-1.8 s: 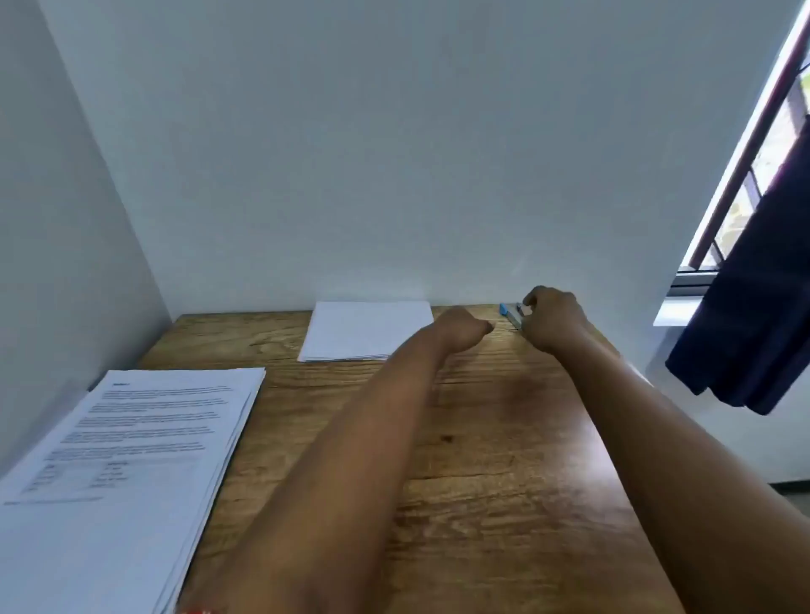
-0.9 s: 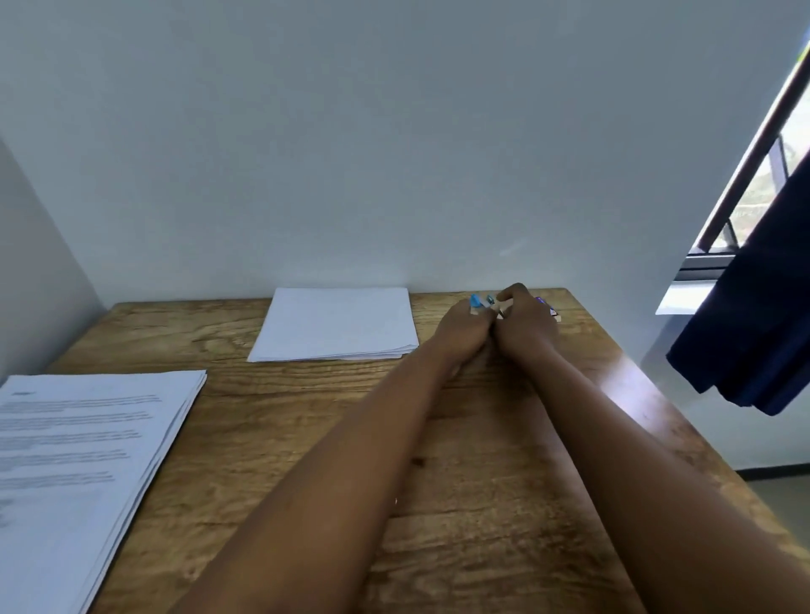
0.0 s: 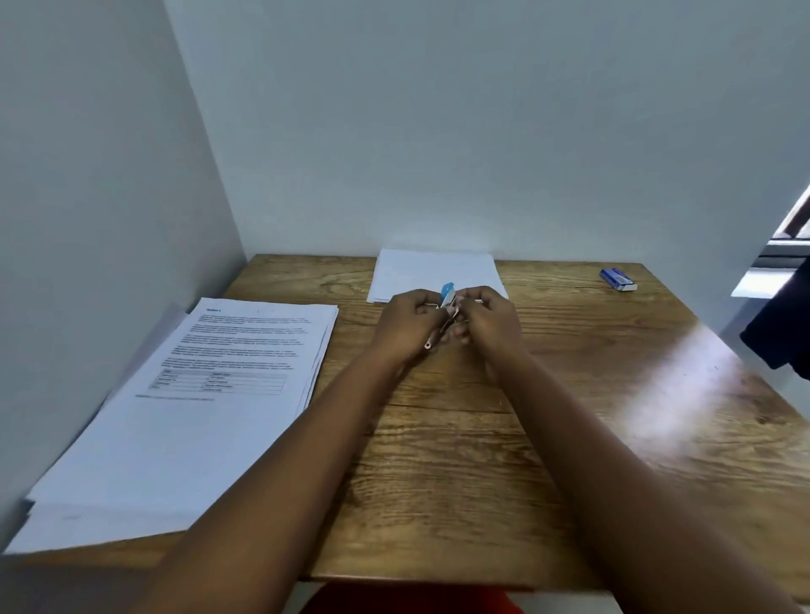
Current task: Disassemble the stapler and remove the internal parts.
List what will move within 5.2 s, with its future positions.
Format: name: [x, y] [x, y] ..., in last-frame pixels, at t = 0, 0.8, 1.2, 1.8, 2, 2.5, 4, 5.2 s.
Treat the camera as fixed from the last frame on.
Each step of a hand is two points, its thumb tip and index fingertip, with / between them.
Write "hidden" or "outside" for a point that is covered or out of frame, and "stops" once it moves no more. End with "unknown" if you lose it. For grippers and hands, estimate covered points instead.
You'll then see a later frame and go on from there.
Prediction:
metal stapler with blue tips: [443, 317] [435, 318] [420, 322] [443, 327] [446, 324] [442, 327] [442, 365] [457, 329]
left hand: [455, 309]/[454, 309] [436, 314]/[434, 315] [388, 299]/[386, 296] [435, 314]/[423, 311] [447, 333]/[465, 293] [445, 331]/[449, 313] [452, 343]/[455, 344] [471, 330]/[453, 326]
right hand: [463, 302]/[454, 300] [456, 316]/[453, 335] [481, 310]/[465, 313] [472, 315]/[458, 308] [467, 316]/[456, 306] [463, 321]/[449, 311] [469, 311]/[452, 305] [466, 315]/[452, 312]

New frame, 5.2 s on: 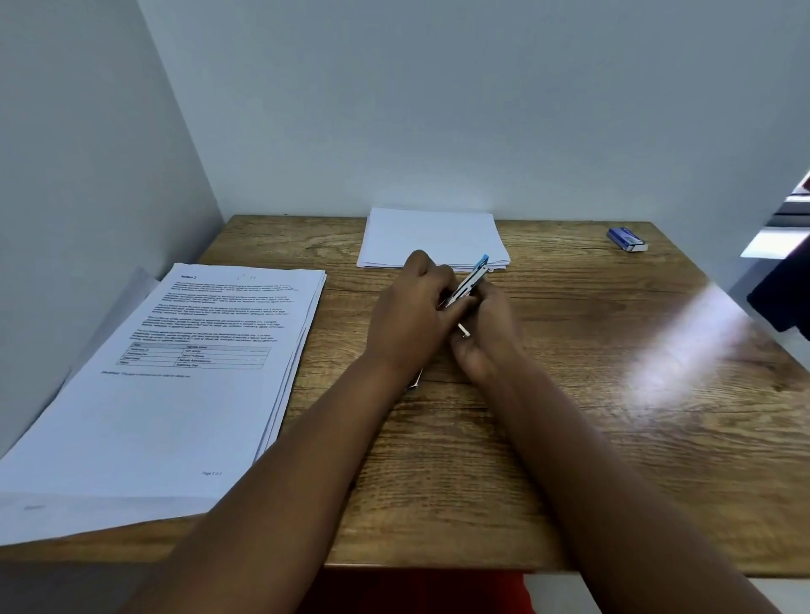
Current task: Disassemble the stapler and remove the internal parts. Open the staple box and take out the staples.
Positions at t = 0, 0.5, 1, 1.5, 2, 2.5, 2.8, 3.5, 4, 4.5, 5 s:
metal stapler with blue tips: [456, 294] [451, 298] [427, 311] [439, 301] [434, 312] [465, 330] [483, 366] [463, 386] stops
left hand: [472, 295]/[452, 290] [472, 298]/[452, 290] [445, 273]/[450, 290] [442, 264]/[415, 319] [431, 257]/[423, 310] [471, 341]/[470, 327] [495, 382]/[483, 363] [490, 289]/[486, 317] [544, 247]/[530, 258] [603, 258]/[600, 263] [637, 230]/[640, 244]
right hand: [466, 279]/[451, 275] [464, 282]/[447, 274] [469, 260]/[444, 272] [473, 258]/[442, 273] [438, 304]/[445, 287] [497, 271]/[493, 277] [518, 274]/[513, 273] [517, 273]/[514, 273] [559, 265]/[551, 264] [630, 261]/[633, 254] [654, 243]/[662, 237]

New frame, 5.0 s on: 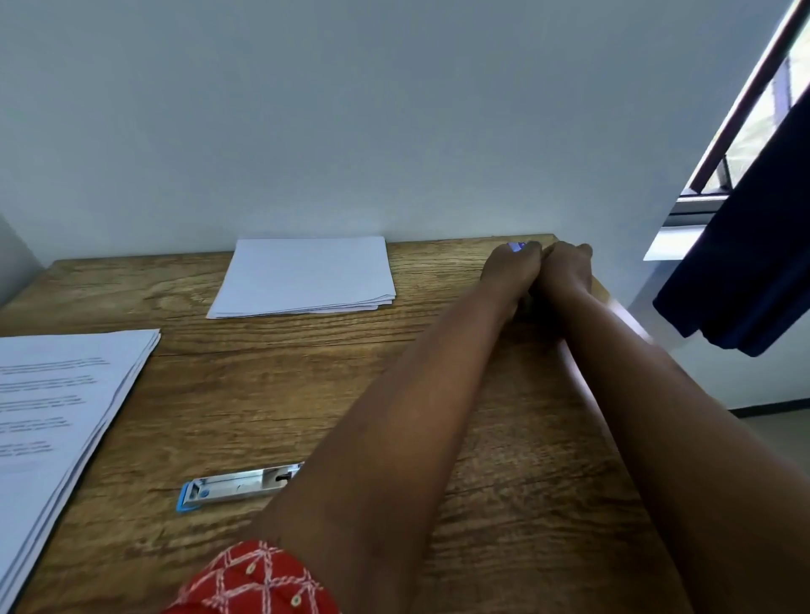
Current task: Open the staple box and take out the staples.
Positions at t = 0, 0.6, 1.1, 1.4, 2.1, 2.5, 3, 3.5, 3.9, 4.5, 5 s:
blue staple box sleeve: [519, 248] [492, 266] [354, 317] [317, 360] [311, 381] [311, 378] [313, 382] [310, 403] hidden hidden hidden
cardboard inner tray of staple box: hidden hidden hidden hidden [358, 372] [370, 365] [381, 347] [318, 381] [320, 381] [301, 381] [307, 382]
left hand: [531, 249]/[537, 264] [505, 276]/[484, 270] [365, 339]/[348, 294] [322, 385]/[313, 347] [314, 401]/[313, 362] [316, 398]/[312, 359] [316, 398]/[314, 353] [316, 402]/[313, 364] [316, 401]/[315, 362] [316, 403]/[312, 369] [315, 407]/[313, 363]
right hand: [551, 260]/[561, 252] [515, 272]/[518, 267] [384, 316]/[378, 309] [353, 340]/[339, 344] [371, 351]/[364, 361] [395, 345]/[382, 350] [407, 333]/[397, 335] [343, 356]/[337, 360] [359, 351]/[324, 331] [317, 374]/[305, 377] [331, 359]/[313, 358]

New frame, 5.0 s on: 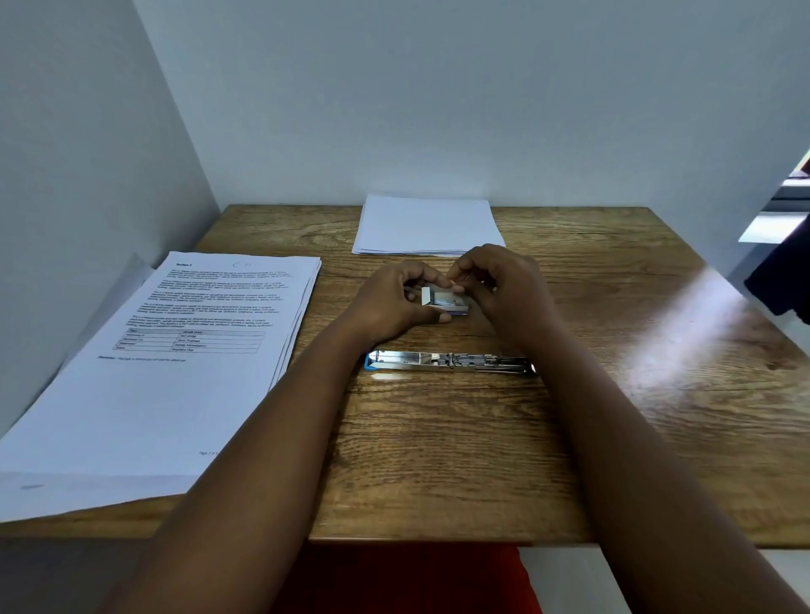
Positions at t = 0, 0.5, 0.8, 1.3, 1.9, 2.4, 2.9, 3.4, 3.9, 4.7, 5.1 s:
blue staple box sleeve: hidden hidden hidden hidden hidden [456, 306] [440, 288] [437, 282] [438, 287] [444, 291] [447, 296]
cardboard inner tray of staple box: [444, 300] [443, 300] [437, 300] [443, 299] [451, 299] [456, 286] [493, 269] [473, 286] [476, 292] [474, 290] hidden
strip of metal staples: hidden hidden hidden hidden [511, 280] [499, 296] [529, 286] [517, 295] [505, 304] [497, 295] hidden
left hand: [450, 318]/[448, 286] [449, 320]/[447, 287] [450, 319]/[449, 285] [450, 318]/[448, 286] [451, 317]/[448, 285] [461, 303]/[456, 271] [448, 302]/[425, 222] [446, 297]/[424, 226] [444, 299]/[427, 233] [449, 305]/[443, 246] [452, 310]/[453, 257]
right hand: [467, 282]/[455, 279] [457, 287]/[445, 286] [444, 293]/[442, 287] [448, 283]/[450, 282] [515, 269]/[490, 262] [472, 277]/[470, 276] [508, 269]/[509, 267] [488, 290]/[487, 285] [492, 298]/[487, 292] [492, 282]/[476, 284] [468, 295]/[469, 292]

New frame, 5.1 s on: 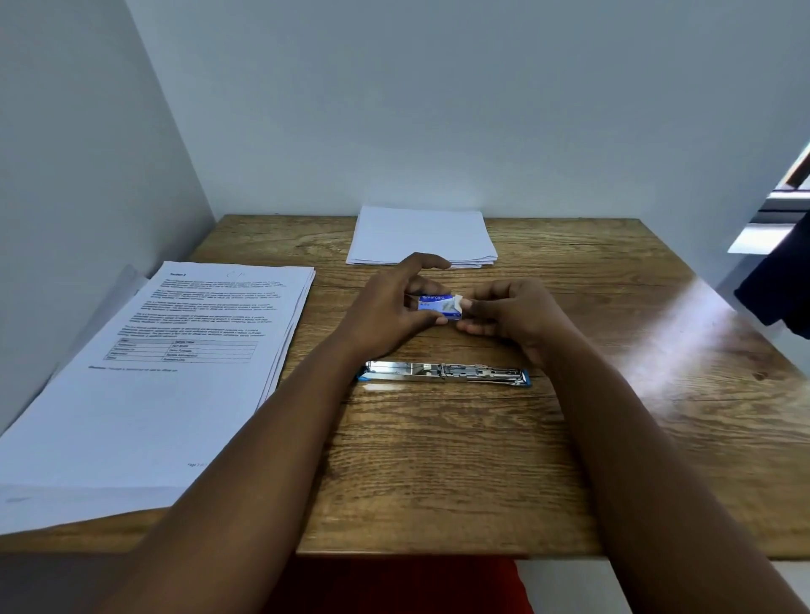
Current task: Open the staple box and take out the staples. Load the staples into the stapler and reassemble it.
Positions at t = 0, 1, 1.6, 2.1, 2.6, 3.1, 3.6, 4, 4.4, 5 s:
metal stapler with blue tips: [443, 372] [474, 375] [436, 297] [442, 302] [438, 305] [439, 296] stops
blue staple box sleeve: [439, 306] hidden [457, 328] stops
strip of metal staples: hidden hidden [492, 294] [494, 294] [496, 294] [498, 293] [474, 296] [456, 298] [449, 294] [447, 295]
left hand: [444, 321]/[445, 268] [490, 389]/[472, 363] [446, 308]/[437, 293] [455, 284]/[436, 315] [429, 285]/[435, 287] [440, 310]/[438, 294] [435, 309]/[426, 293] stops
right hand: [460, 305]/[461, 302] [474, 288]/[477, 309] [475, 268]/[465, 280] [462, 292]/[455, 292] [461, 293]/[456, 299] [478, 279]/[482, 282] [511, 285]/[503, 269] [466, 287]/[457, 275] stops

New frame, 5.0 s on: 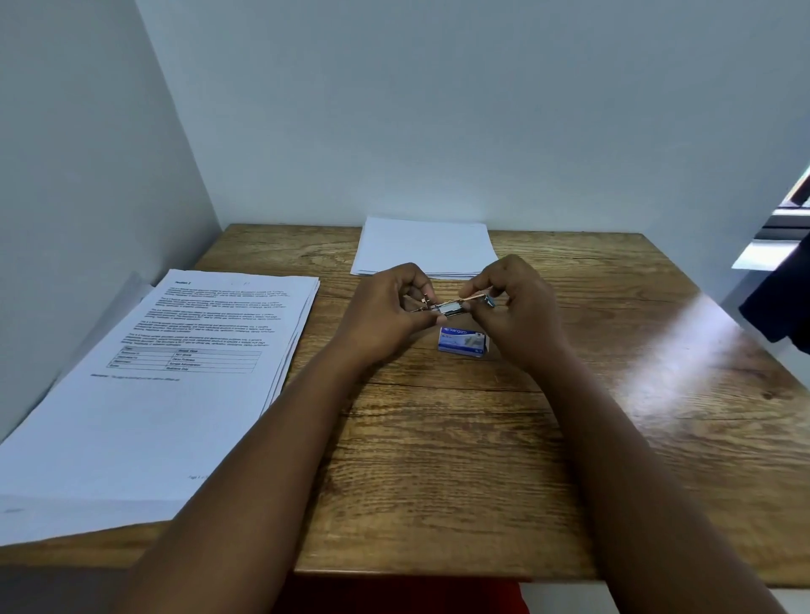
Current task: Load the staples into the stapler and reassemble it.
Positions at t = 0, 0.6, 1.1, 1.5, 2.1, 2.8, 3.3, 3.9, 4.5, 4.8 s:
metal stapler with blue tips: [438, 309] [439, 310] [453, 309] [446, 302] [441, 291] [441, 294] [445, 295] [457, 357] [456, 371] [456, 371]
strip of metal staples: [452, 308] [460, 311] [477, 304] hidden hidden hidden hidden hidden hidden hidden
left hand: [444, 320]/[432, 304] [444, 323]/[433, 307] [449, 321]/[434, 299] [446, 314]/[450, 288] [436, 269]/[433, 286] [433, 296]/[428, 281] [441, 304]/[435, 283] [440, 378]/[450, 297] [456, 318]/[446, 288] [415, 289]/[412, 272]
right hand: [470, 302]/[465, 292] [490, 309]/[449, 305] [505, 292]/[492, 282] [497, 278]/[490, 269] [475, 288]/[474, 279] [454, 310]/[459, 289] [458, 315]/[471, 291] [455, 388]/[437, 324] [446, 317]/[447, 305] [416, 300]/[418, 273]

